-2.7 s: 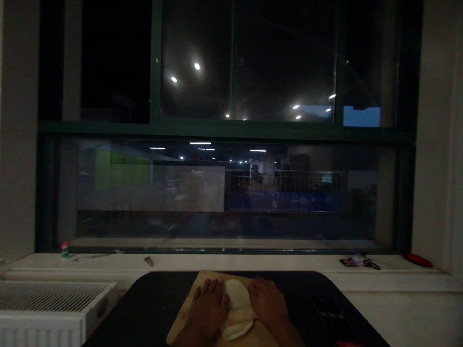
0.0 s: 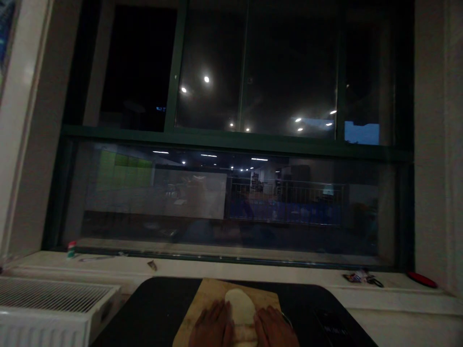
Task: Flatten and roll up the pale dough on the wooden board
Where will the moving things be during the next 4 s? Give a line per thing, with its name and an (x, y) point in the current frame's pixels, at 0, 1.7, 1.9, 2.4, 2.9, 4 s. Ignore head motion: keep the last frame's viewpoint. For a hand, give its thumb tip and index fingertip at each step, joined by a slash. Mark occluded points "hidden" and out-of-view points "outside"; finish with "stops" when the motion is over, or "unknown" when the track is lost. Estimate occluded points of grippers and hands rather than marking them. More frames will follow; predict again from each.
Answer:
wooden rolling pin: (245, 334) (241, 309) (242, 316) (244, 329) (240, 314) (236, 296)
left hand: (231, 323)/(232, 307) (226, 299)/(228, 290) (228, 301)/(227, 293) (232, 324)/(230, 306) (228, 307)/(230, 298) (223, 268)/(221, 278)
right hand: (258, 318)/(254, 316) (254, 287)/(252, 287) (257, 297)/(253, 301) (258, 321)/(254, 307) (252, 293)/(249, 296) unknown

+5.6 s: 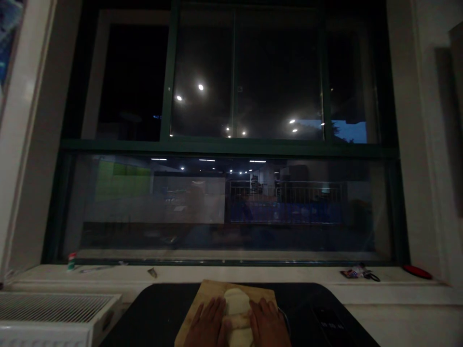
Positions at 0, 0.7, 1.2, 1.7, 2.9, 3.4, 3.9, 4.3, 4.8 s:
wooden rolling pin: (239, 321) (235, 301) (234, 293) (233, 290) (234, 307) (238, 324) (236, 311) (234, 300) (234, 302)
pale dough: (238, 318) (238, 314) (238, 311) (236, 302) (236, 316) (238, 324) (237, 319) (238, 312) (237, 315)
left hand: (230, 323)/(228, 304) (225, 288)/(228, 287) (225, 266)/(220, 279) (225, 265)/(220, 278) (223, 303)/(224, 292) (224, 338)/(226, 313) (224, 311)/(225, 299) (220, 291)/(225, 284) (221, 288)/(221, 278)
right hand: (253, 311)/(249, 303) (242, 274)/(246, 284) (242, 265)/(247, 274) unknown

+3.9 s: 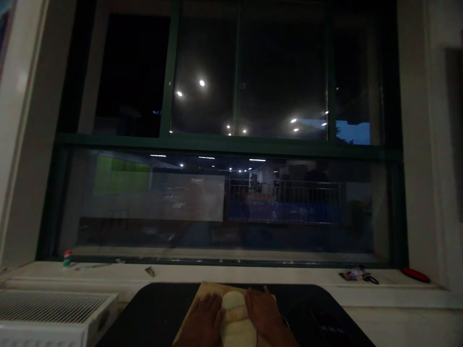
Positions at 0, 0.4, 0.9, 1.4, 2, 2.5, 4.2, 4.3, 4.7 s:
wooden rolling pin: (235, 314) (233, 302) (233, 305) (234, 316) (239, 331) (236, 329) (240, 338) (240, 332) (239, 317)
pale dough: (237, 323) (237, 315) (237, 317) (236, 324) (239, 326) (238, 327) (238, 318) (238, 314) (239, 312)
left hand: (223, 315)/(224, 302) (220, 293)/(224, 286) (221, 289)/(220, 279) (223, 309)/(222, 295) outside/(226, 324) (221, 300)/(219, 286) unknown
right hand: (248, 294)/(245, 297) (245, 282)/(244, 284) (247, 285)/(245, 279) (251, 299)/(249, 291) (258, 333)/(253, 311) (254, 287)/(252, 282) (256, 316)/(252, 310) (255, 306)/(251, 303) (257, 291)/(254, 298)

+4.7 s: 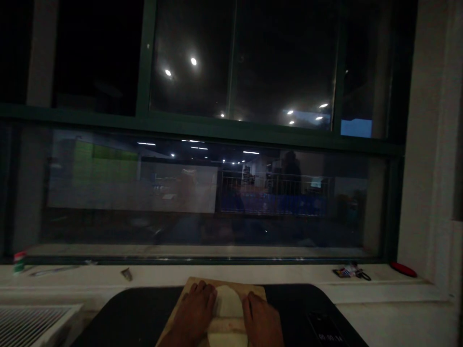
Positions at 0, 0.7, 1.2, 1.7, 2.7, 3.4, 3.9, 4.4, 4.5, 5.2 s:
wooden rolling pin: (227, 325) (229, 317) (232, 335) (229, 342) (222, 300) (227, 317) (228, 328) (227, 309) (226, 307) (223, 290)
left hand: (214, 298)/(217, 292) (211, 302)/(211, 285) (214, 335)/(218, 311) outside/(217, 324) (209, 267)/(207, 277) (210, 307)/(211, 296) (215, 340)/(216, 312) (216, 299)/(217, 292) (216, 295)/(218, 289) (216, 263)/(209, 273)
right hand: (248, 294)/(245, 301) (247, 295)/(242, 290) (249, 327)/(247, 308) (250, 335)/(247, 317) (235, 268)/(238, 274) (245, 292)/(242, 287) (247, 318)/(246, 299) (239, 283)/(239, 290) (237, 280)/(238, 288) (235, 266)/(237, 270)

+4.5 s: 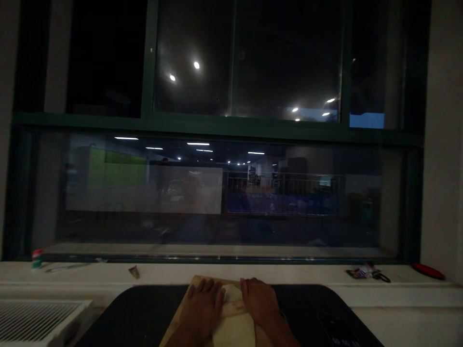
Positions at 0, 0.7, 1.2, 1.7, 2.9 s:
wooden rolling pin: (233, 307) (229, 290) (229, 292) (230, 300) (236, 332)
left hand: (222, 295)/(224, 289) (221, 262)/(215, 273) (219, 265)/(215, 276) (219, 284)/(220, 280) outside/(223, 323)
right hand: (244, 279)/(245, 289) (241, 266)/(244, 270) (240, 268)/(243, 271) (244, 280)/(242, 283) (253, 336)/(252, 308)

